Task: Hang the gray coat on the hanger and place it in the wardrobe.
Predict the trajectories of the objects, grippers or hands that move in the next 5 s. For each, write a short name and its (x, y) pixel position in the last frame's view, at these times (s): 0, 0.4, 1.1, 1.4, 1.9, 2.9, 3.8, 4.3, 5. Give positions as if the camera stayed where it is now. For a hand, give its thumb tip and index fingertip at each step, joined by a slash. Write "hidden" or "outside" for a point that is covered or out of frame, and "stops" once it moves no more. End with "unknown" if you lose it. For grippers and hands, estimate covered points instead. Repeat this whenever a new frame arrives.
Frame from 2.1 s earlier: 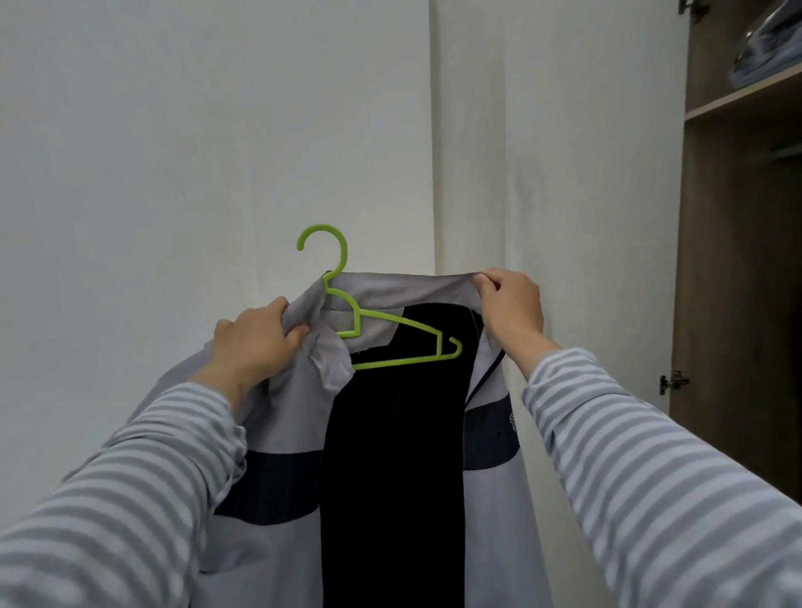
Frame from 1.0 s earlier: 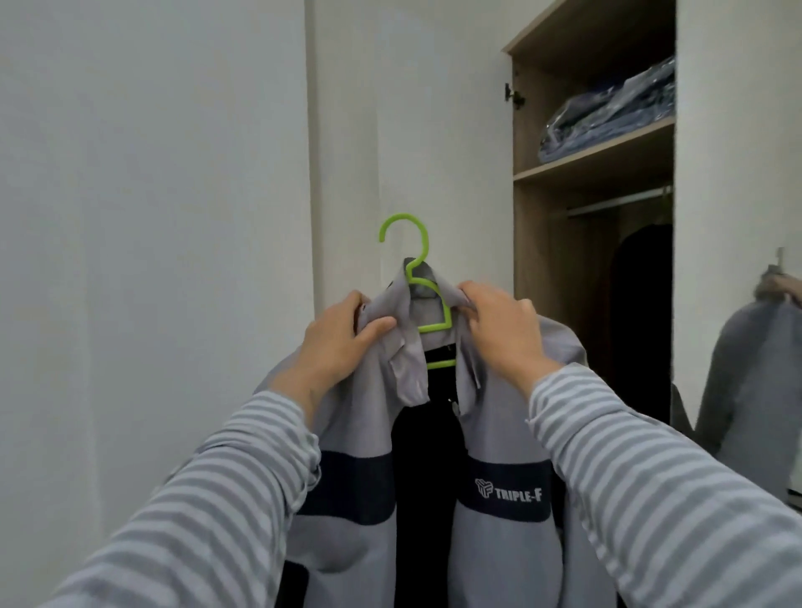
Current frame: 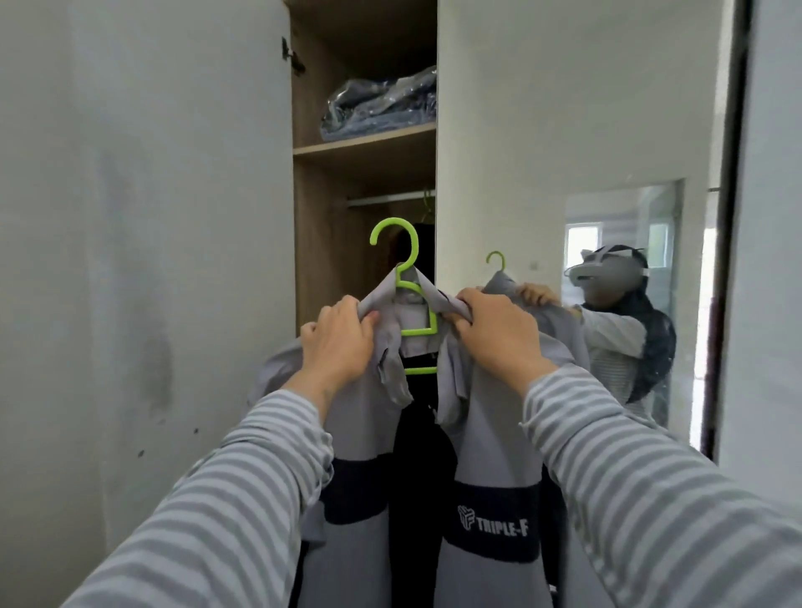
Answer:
gray jacket with navy stripe: (420, 451) (425, 420) (385, 361) (377, 335) (403, 332) (406, 309) (421, 299) (414, 312) (426, 314)
lime green plastic hanger: (407, 288) (408, 286) (359, 276) (344, 266) (370, 265) (379, 234) (393, 220) (388, 222) (413, 217)
dark garment on a green hanger: (422, 251) (422, 251) (422, 251) (422, 251) (401, 256) (366, 267) (371, 281) (371, 337) (371, 337)
left hand: (368, 309)/(360, 321) (371, 301)/(364, 313) (352, 285)/(353, 291) (348, 235)/(353, 235) (407, 236)/(403, 246) (360, 249)/(360, 232) (368, 254)/(369, 234) (366, 287)/(370, 281) (332, 330)/(333, 322)
right hand: (454, 306)/(461, 305) (441, 299)/(450, 306) (385, 288)/(398, 297) (380, 275)/(389, 283) (407, 276)/(417, 284) (412, 228)/(418, 230) (419, 226)/(425, 226) (416, 244)/(418, 227) (376, 334)/(372, 308)

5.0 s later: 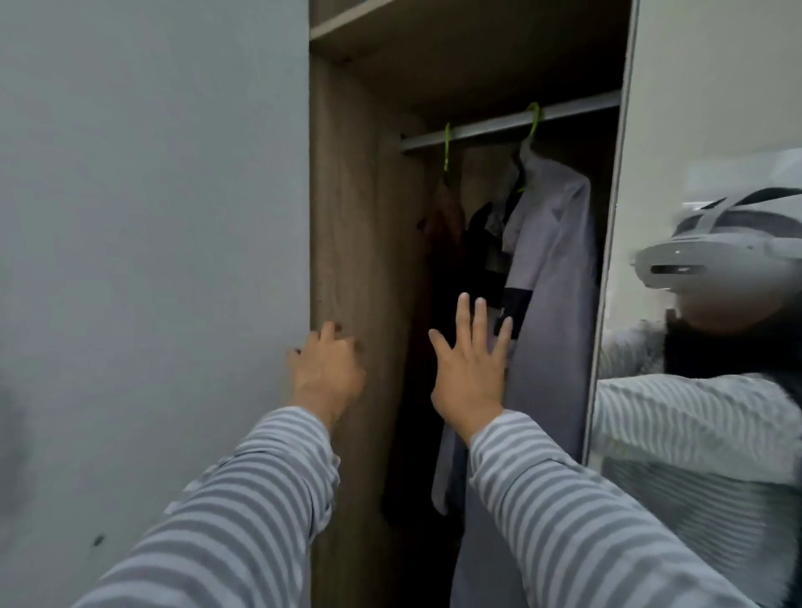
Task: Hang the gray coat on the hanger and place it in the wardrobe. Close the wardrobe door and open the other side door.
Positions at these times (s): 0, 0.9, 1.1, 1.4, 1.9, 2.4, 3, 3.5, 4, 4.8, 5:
white wardrobe door: (150, 301) (131, 315) (110, 329) (97, 346) (277, 455) (443, 385) (437, 354) outside stops
left hand: (357, 358)/(360, 340) outside outside outside outside outside/(512, 499) (583, 594)/(546, 464) outside/(572, 489) outside unknown
right hand: (438, 371)/(432, 320) outside outside outside (246, 486)/(281, 380) (690, 513)/(663, 435) (679, 560)/(665, 453) outside unknown

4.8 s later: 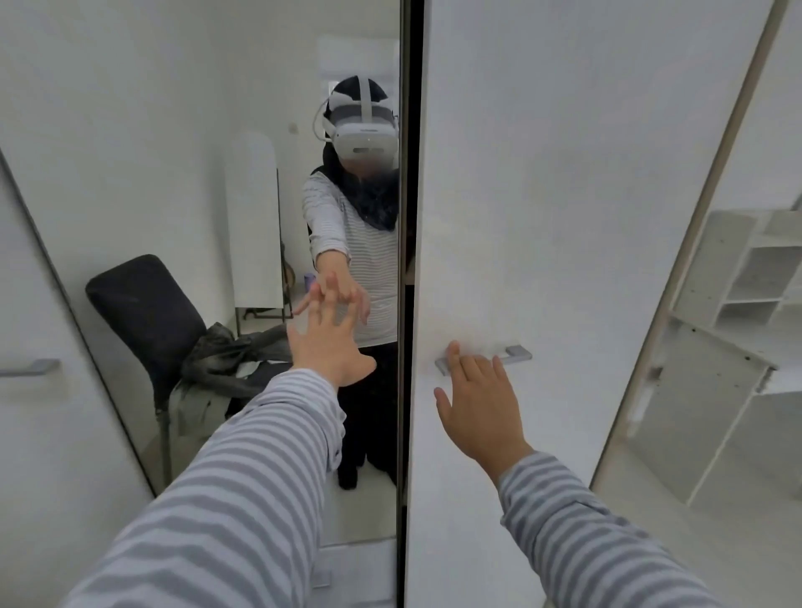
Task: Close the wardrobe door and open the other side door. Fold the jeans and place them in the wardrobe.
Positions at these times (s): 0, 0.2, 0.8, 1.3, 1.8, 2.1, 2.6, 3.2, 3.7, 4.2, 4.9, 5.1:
white wardrobe door: (558, 276) (563, 304) (749, 394) outside outside outside outside outside hidden hidden hidden hidden
left hand: (367, 361)/(355, 287) (394, 345)/(368, 291) (680, 480)/(678, 447) outside outside outside (670, 369)/(680, 318) (245, 468)/(244, 417) outside unknown
right hand: (438, 396)/(459, 353) (460, 402)/(475, 369) (744, 355)/outside outside outside outside (798, 375)/(769, 318) (343, 425)/(322, 390) outside unknown

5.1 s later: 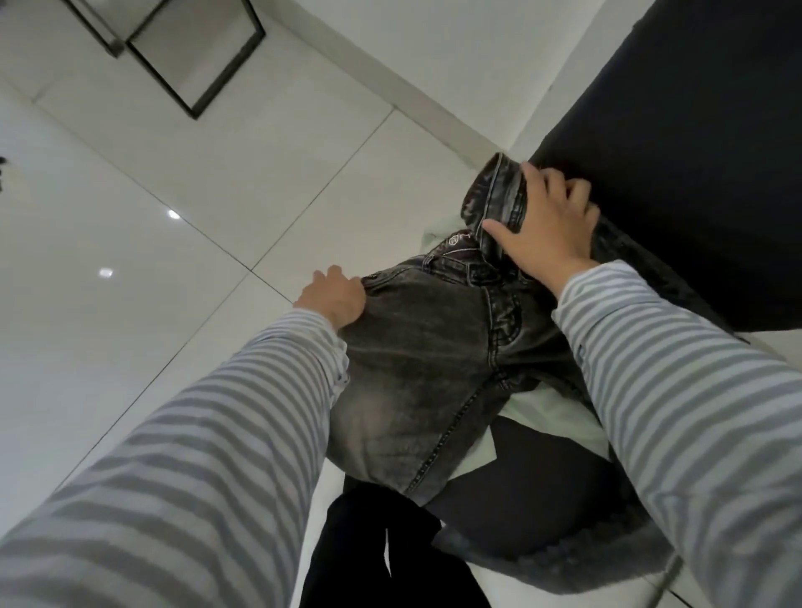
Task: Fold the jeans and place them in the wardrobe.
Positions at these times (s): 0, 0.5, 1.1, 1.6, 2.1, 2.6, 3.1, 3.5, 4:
dark gray jeans: (470, 351) (464, 361) (555, 436) hidden hidden hidden hidden hidden hidden
left hand: (356, 275)/(335, 272) (367, 284)/(355, 311) (462, 269)/(436, 243) unknown
right hand: (486, 218)/(529, 163) (466, 249)/(499, 208) outside unknown

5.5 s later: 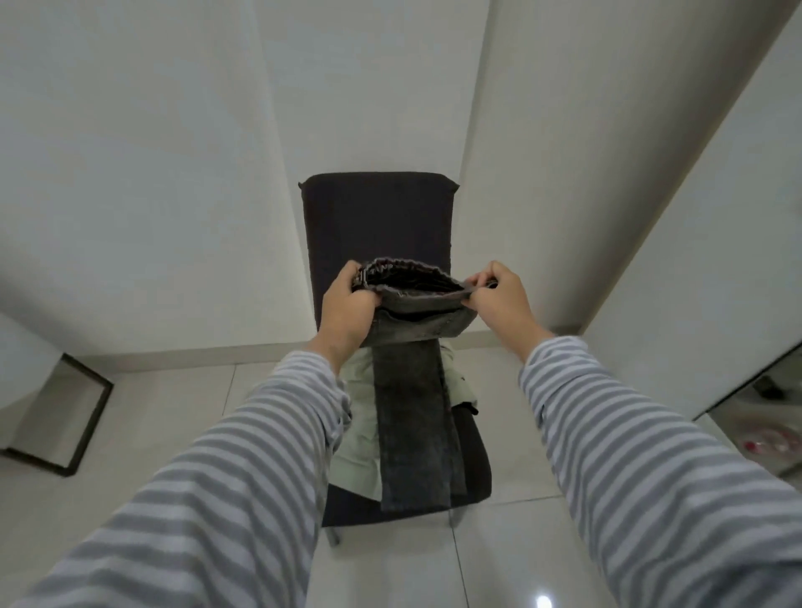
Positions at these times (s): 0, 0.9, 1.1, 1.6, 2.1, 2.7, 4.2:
dark gray jeans: (411, 357) (420, 452) (414, 439) (414, 422) (417, 397) (419, 394) (408, 334)
left hand: (378, 301)/(378, 290) (435, 556)/(422, 511) (420, 489)/(407, 456) (393, 403)/(392, 385) (399, 352)/(390, 333) (395, 352)/(393, 345) (379, 305)/(382, 306)
right hand: (472, 302)/(478, 290) (467, 525)/(448, 491) (448, 494)/(431, 459) (431, 407)/(423, 405) (413, 357)/(411, 332) (423, 337)/(422, 343) (441, 307)/(430, 312)

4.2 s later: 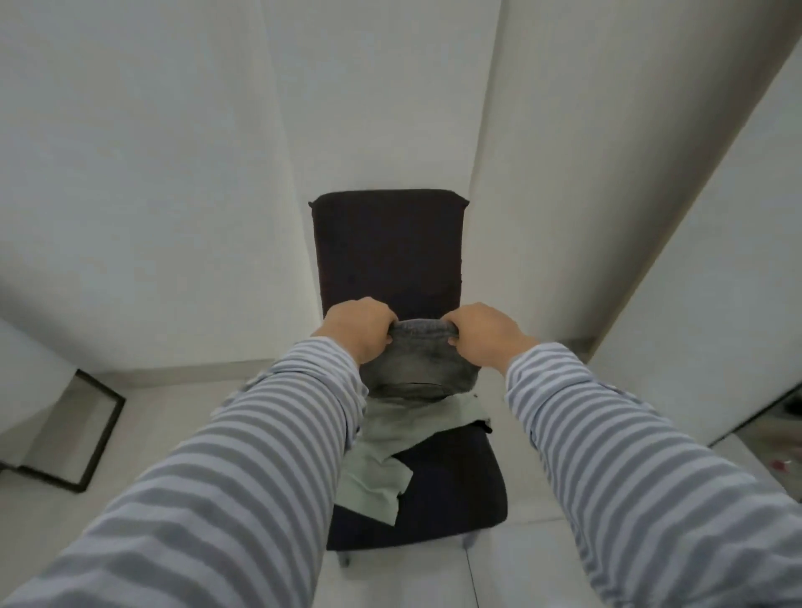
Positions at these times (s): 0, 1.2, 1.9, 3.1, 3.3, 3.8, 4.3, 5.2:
dark gray jeans: (420, 361) (418, 441) (421, 455) (484, 329) (553, 265) outside hidden outside
left hand: (389, 331)/(393, 332) (388, 385)/(394, 388) (405, 397)/(397, 381) (452, 311)/(426, 310) (500, 253)/(499, 288) outside unknown
right hand: (453, 333)/(442, 338) (446, 393)/(432, 389) (414, 403)/(425, 387) (515, 268)/(522, 288) (653, 195)/(643, 223) outside unknown

